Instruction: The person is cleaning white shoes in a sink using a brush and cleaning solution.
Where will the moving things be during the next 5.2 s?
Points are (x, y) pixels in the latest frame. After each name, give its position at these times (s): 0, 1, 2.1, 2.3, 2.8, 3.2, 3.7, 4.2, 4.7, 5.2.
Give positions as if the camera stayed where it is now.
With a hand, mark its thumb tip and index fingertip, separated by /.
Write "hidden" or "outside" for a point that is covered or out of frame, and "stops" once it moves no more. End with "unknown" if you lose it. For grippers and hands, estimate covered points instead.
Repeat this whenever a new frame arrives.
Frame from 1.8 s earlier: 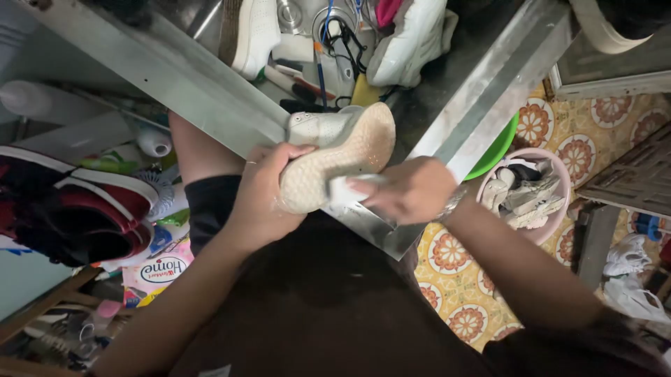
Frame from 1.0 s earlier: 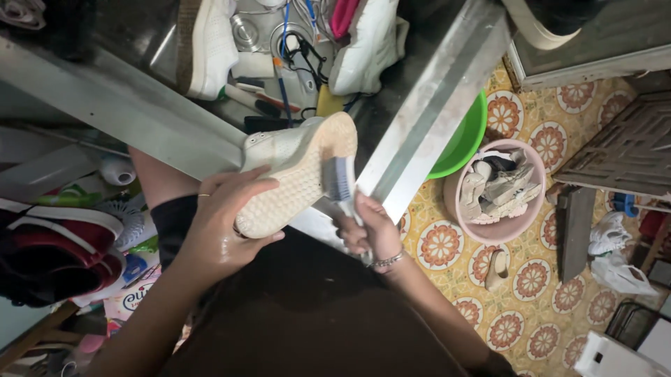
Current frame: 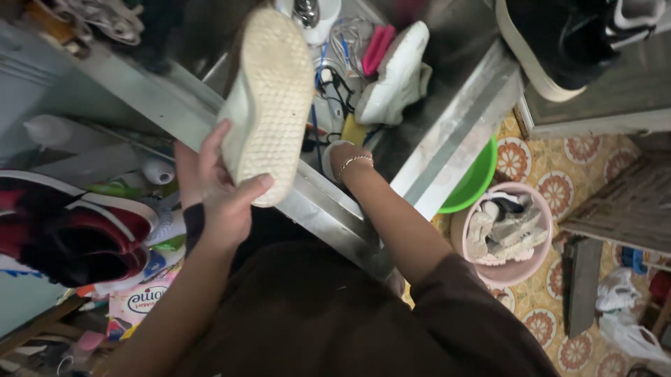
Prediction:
white sneaker with green heel tab: (270, 107) (302, 91) (341, 153) (341, 172) (352, 154) (355, 153) (359, 155) (368, 127) (360, 151) (341, 145)
white scrub brush with blue bristles: (403, 138) (380, 76) (386, 108) (371, 95) (380, 111) (388, 105) (386, 117) (347, 165) (369, 131) (357, 142)
left hand: (269, 181)/(231, 123) (289, 197)/(243, 93) (379, 104)/(357, 77) (356, 82)/(363, 62) (341, 72)/(351, 79) (347, 77)/(367, 78) (351, 77)/(374, 85) (353, 72)/(370, 83) (373, 82)/(372, 80) (344, 86)/(351, 79)
right hand: (340, 162)/(341, 159) (368, 123)/(366, 99) (387, 152)/(400, 105) (365, 153)/(385, 102) (377, 150)/(393, 111) (379, 150)/(403, 105) (384, 157)/(405, 114) (346, 207)/(366, 164) (365, 168)/(386, 129) (356, 174)/(367, 147)

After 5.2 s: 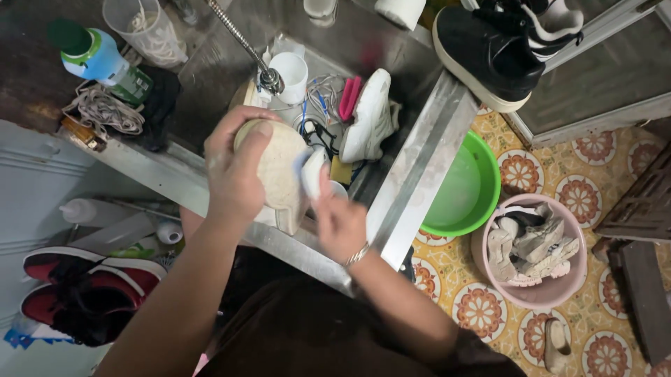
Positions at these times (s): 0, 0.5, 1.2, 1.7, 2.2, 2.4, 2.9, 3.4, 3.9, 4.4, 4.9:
white sneaker with green heel tab: (275, 173) (286, 163) (229, 217) (250, 227) (265, 207) (266, 205) (277, 212) (279, 208) (278, 201) (288, 197) (293, 193)
white scrub brush with blue bristles: (311, 172) (297, 201) (329, 171) (325, 176) (321, 181) (297, 202) (331, 183) (308, 215) (305, 228) (326, 201) (323, 219)
left hand: (264, 129)/(274, 123) (278, 127)/(276, 110) (212, 231)/(192, 195) (229, 286)/(214, 257) (262, 248)/(247, 226) (270, 250)/(248, 225) (266, 257)/(256, 235) (269, 254)/(254, 234) (282, 243)/(273, 229) (293, 241)/(288, 217) (296, 245)/(292, 218)
right hand: (316, 199)/(320, 175) (300, 229)/(307, 199) (335, 183)/(334, 167) (344, 206)/(346, 204) (340, 205)/(326, 182) (321, 223)/(309, 199) (344, 209)/(335, 187) (327, 231)/(319, 203) (326, 241)/(316, 212) (335, 231)/(329, 203) (339, 239)/(329, 216)

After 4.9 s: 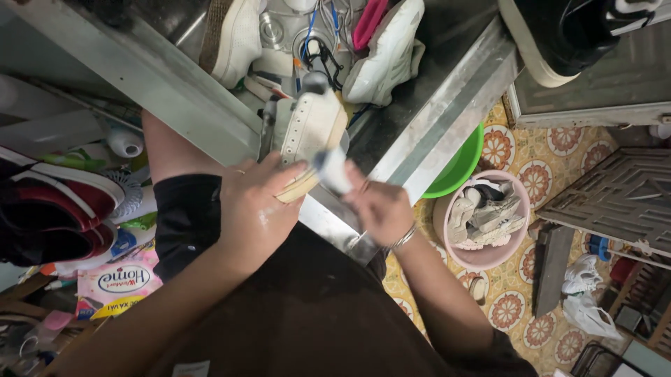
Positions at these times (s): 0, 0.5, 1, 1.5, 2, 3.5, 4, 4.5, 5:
white sneaker with green heel tab: (310, 134) (314, 132) (310, 131) (290, 138) (257, 136) (250, 157) (278, 153) (275, 148) (287, 151)
white scrub brush with blue bristles: (332, 171) (309, 199) (327, 175) (328, 145) hidden (350, 177) (390, 145) (365, 162) (360, 171)
left hand: (301, 197)/(306, 166) (302, 197)/(307, 163) (302, 189)/(304, 157) (277, 188)/(269, 159) (194, 183)/(190, 158) (331, 180)/(368, 117) (353, 172)/(391, 106) (352, 169)/(389, 101) (366, 169)/(404, 100)
right hand: (345, 197)/(342, 170) (341, 214)/(336, 189) (341, 200)/(338, 174) (346, 168)/(347, 140) (344, 154)/(341, 149) (359, 196)/(361, 163) (391, 170)/(400, 136) (367, 191)/(375, 158) (356, 198)/(366, 160)

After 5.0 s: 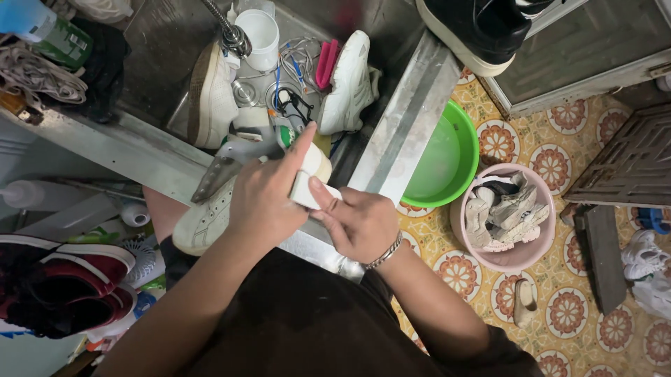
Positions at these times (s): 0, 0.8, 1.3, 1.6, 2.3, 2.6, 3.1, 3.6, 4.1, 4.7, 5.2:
white sneaker with green heel tab: (233, 191) (231, 191) (231, 197) (282, 172) (235, 167) (236, 161) (283, 150) (287, 147) (286, 146) (285, 152) (280, 157)
white scrub brush with blue bristles: (310, 192) (309, 187) (325, 167) (349, 129) (328, 141) (318, 146) (331, 155) (327, 171) (319, 188) (332, 165) (295, 201)
left hand: (314, 189)/(313, 125) (311, 203)/(289, 123) (307, 217)/(304, 136) (302, 196)/(295, 133) (259, 195)/(211, 124) (264, 184)/(217, 121) (298, 174)/(286, 115) (306, 183)/(292, 112) (307, 174)/(284, 111) (297, 187)/(278, 112) (303, 187)/(278, 130)
right hand: (315, 216)/(311, 181) (317, 211)/(310, 177) (335, 194)/(331, 176) (354, 155)/(353, 129) (302, 185)/(309, 178) (327, 177)/(326, 147) (337, 188)/(335, 160) (335, 199)/(335, 167) (336, 206)/(335, 181) (337, 192)/(334, 164) (323, 212)/(315, 189)

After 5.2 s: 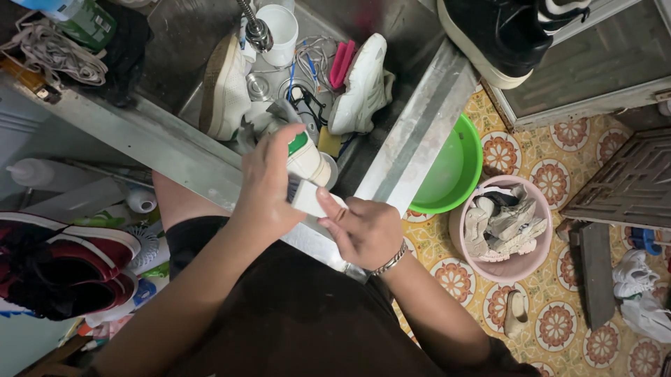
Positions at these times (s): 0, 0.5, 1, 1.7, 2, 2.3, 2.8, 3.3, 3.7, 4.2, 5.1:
white sneaker with green heel tab: (299, 152) (279, 155) (273, 156) (260, 165) (257, 168) (249, 172) (254, 169) (253, 176) (264, 177) (262, 178) (235, 188)
white scrub brush with blue bristles: (308, 198) (308, 206) (319, 196) (286, 218) (267, 226) (270, 203) (254, 218) (287, 168) (287, 187) (302, 150) (291, 185)
left hand: (318, 184)/(300, 125) (298, 205)/(284, 166) (296, 204)/(291, 164) (269, 224)/(247, 173) (256, 237)/(236, 207) (251, 244)/(223, 205) (242, 238)/(217, 211) (245, 241)/(222, 218) (251, 240)/(236, 223) (249, 240)/(234, 224) (226, 254)/(193, 220)
right hand: (335, 211)/(330, 186) (326, 228)/(318, 199) (332, 222)/(326, 193) (311, 232)/(301, 209) (297, 238)/(280, 218) (293, 217)/(286, 204) (284, 223)/(272, 201) (300, 193)/(292, 166) (309, 195)/(301, 176) (314, 178)/(306, 150) (324, 175)/(330, 172)

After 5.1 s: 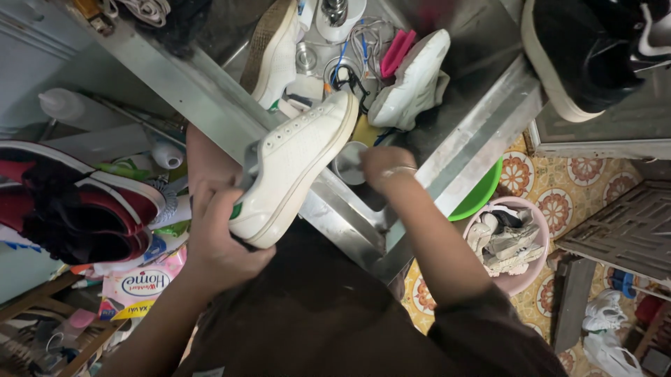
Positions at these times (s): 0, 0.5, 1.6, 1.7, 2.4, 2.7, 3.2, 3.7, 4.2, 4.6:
white sneaker with green heel tab: (291, 168) (332, 151) (348, 154) (347, 153) (341, 147) stops
white scrub brush with blue bristles: (345, 176) (334, 196) (339, 212) (327, 221) (331, 180) (325, 187) (347, 161) (334, 172) (320, 207) (343, 186)
left hand: (267, 233)/(245, 192) (303, 209)/(295, 175) (320, 211)/(319, 187) (322, 209)/(318, 188) (320, 210)/(316, 182) (320, 211)/(323, 172) (314, 218)/(317, 170) (308, 223)/(312, 171) (311, 222)/(310, 170) (307, 223)/(308, 178)
right hand: (361, 167)/(367, 165) (350, 214)/(351, 188) (356, 224)/(360, 196) (349, 237)/(349, 208) (347, 196)/(345, 184) (347, 197)/(345, 175) (353, 188)/(356, 161) (344, 207)/(341, 180) (346, 221)/(339, 198) (357, 206)/(357, 188)

